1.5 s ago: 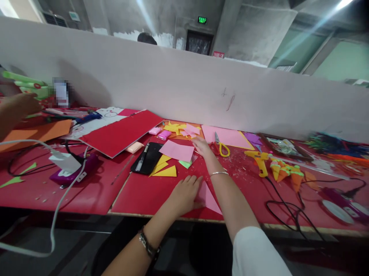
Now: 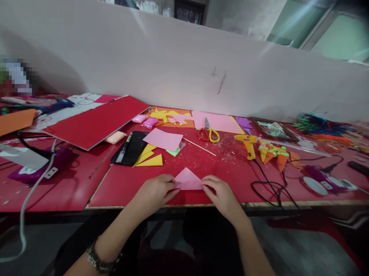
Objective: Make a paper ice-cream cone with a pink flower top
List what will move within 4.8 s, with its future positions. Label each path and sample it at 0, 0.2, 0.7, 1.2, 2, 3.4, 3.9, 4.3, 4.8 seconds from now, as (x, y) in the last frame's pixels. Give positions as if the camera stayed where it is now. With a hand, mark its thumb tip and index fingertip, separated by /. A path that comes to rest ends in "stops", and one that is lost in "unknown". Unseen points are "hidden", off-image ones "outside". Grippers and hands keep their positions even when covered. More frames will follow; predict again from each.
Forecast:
left hand: (178, 189)/(177, 188) (177, 183)/(172, 187) (177, 180)/(170, 185) (177, 178)/(170, 183) (171, 188)/(183, 169) (177, 189)/(196, 186) (174, 190)/(193, 187) (172, 190)/(189, 189) (154, 188)/(172, 192)
right hand: (204, 186)/(199, 188) (202, 181)/(201, 187) (199, 177)/(202, 184) (199, 176)/(201, 182) (200, 180)/(205, 187) (202, 178)/(204, 183) stops

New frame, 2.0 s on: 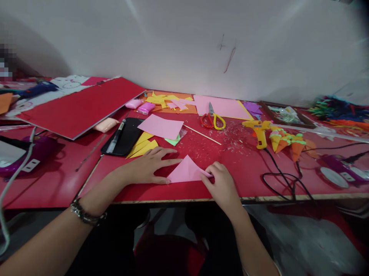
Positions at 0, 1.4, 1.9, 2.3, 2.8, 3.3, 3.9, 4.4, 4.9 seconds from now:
pink folded paper square: (187, 171) (192, 169) (192, 169) (190, 169) (187, 171) (187, 171) (190, 170) (187, 169) (185, 179)
left hand: (169, 181)/(182, 160) (176, 182)/(197, 179) (173, 183)/(194, 179) (170, 183)/(190, 182) (149, 182)/(170, 186) (165, 182)/(170, 183) (172, 183)/(179, 179) (175, 188)/(177, 181) (179, 203)/(181, 194)
right hand: (203, 173)/(208, 179) (204, 170)/(207, 175) (205, 169)/(207, 174) (205, 169)/(207, 175) (206, 169)/(207, 175) (205, 170)/(208, 176) (213, 174)/(215, 171) (187, 193)/(186, 170) (188, 197)/(184, 191)

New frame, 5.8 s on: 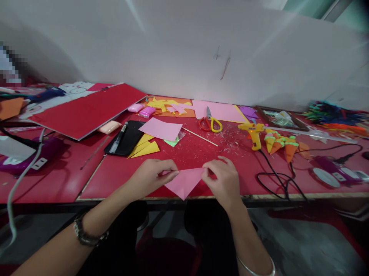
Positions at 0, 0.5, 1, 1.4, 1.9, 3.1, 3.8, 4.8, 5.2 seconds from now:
pink folded paper square: (184, 182) (181, 185) (181, 187) (187, 174) (182, 180) (173, 165) (188, 191) (188, 185) (185, 176)
left hand: (176, 173)/(174, 177) (174, 176)/(176, 174) (175, 172)/(174, 176) (163, 163)/(160, 165) (174, 171)/(174, 172) (163, 157)/(159, 166) (175, 178)/(173, 183) (186, 199)/(190, 167) (185, 198)/(183, 161)
right hand: (209, 168)/(204, 171) (193, 171)/(193, 179) (193, 171)/(193, 181) (208, 162)/(208, 173) (199, 166)/(198, 175) (214, 164)/(211, 167) (192, 171)/(200, 185) (192, 169)/(190, 174) (189, 180)/(185, 166)

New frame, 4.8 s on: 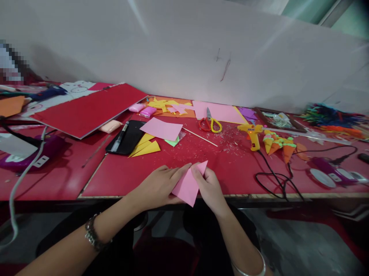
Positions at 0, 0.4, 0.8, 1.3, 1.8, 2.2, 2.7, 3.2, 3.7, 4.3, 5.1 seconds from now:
pink folded paper square: (189, 184) (186, 174) (187, 173) (174, 159) (181, 159) (184, 157) (186, 161) (194, 170) (195, 165) (187, 159) (185, 157)
left hand: (186, 198)/(191, 166) (185, 197)/(183, 160) (176, 175)/(184, 164) (167, 154)/(177, 157) (180, 165)/(176, 179) (181, 162)/(179, 174) (182, 168)/(179, 176) (184, 171)/(184, 171) (192, 179)/(190, 165) (191, 171)/(188, 156) (182, 162)/(179, 173)
right hand: (193, 168)/(190, 173) (190, 179)/(186, 165) (191, 176)/(187, 163) (198, 180)/(185, 164) (202, 165)/(199, 171) (191, 168)/(187, 170) (189, 171)/(186, 177) (189, 175)/(187, 170) (187, 174)/(183, 169) (192, 173)/(199, 151) (198, 165)/(202, 157)

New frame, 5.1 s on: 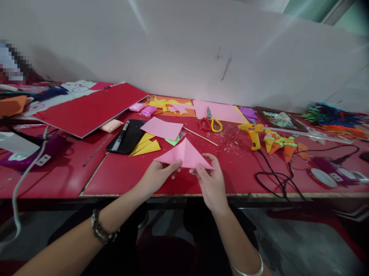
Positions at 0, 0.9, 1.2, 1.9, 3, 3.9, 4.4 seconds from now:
pink folded paper square: (184, 156) (193, 161) (191, 159) (180, 169) (182, 169) (180, 166) (186, 169)
left hand: (182, 161)/(179, 172) (186, 167)/(184, 171) (185, 168)/(182, 173) (189, 175)/(183, 173) (191, 170)/(194, 180) (187, 169)/(181, 185) (182, 167)/(171, 180)
right hand: (197, 164)/(202, 156) (188, 168)/(186, 167) (189, 168)/(188, 168) (185, 177)/(178, 169) (196, 165)/(195, 179) (195, 166)/(198, 182) (186, 174)/(184, 178)

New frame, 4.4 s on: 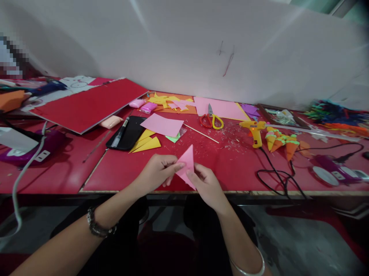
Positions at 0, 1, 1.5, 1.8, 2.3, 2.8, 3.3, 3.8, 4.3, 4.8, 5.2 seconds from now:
pink folded paper square: (187, 166) (189, 168) (185, 164) (191, 167) (194, 169) (190, 167) (196, 162) (196, 162) (197, 168) (194, 162) (193, 158)
left hand: (183, 164)/(171, 177) (183, 162)/(172, 179) (180, 159)/(174, 178) (185, 167)/(179, 187) (190, 170)/(181, 187) (183, 163)/(178, 185) (188, 166)/(187, 183) (191, 172)/(187, 184) (189, 177)/(180, 189) (188, 170)/(185, 182) (189, 170)/(181, 180)
right hand: (187, 171)/(184, 175) (194, 168)/(189, 175) (190, 177)/(185, 167) (193, 168)/(191, 170) (196, 166)/(200, 158) (197, 173)/(185, 167) (194, 168)/(194, 173) (194, 166)/(201, 156) (191, 169)/(191, 174) (192, 166)/(192, 177) (195, 164)/(188, 180)

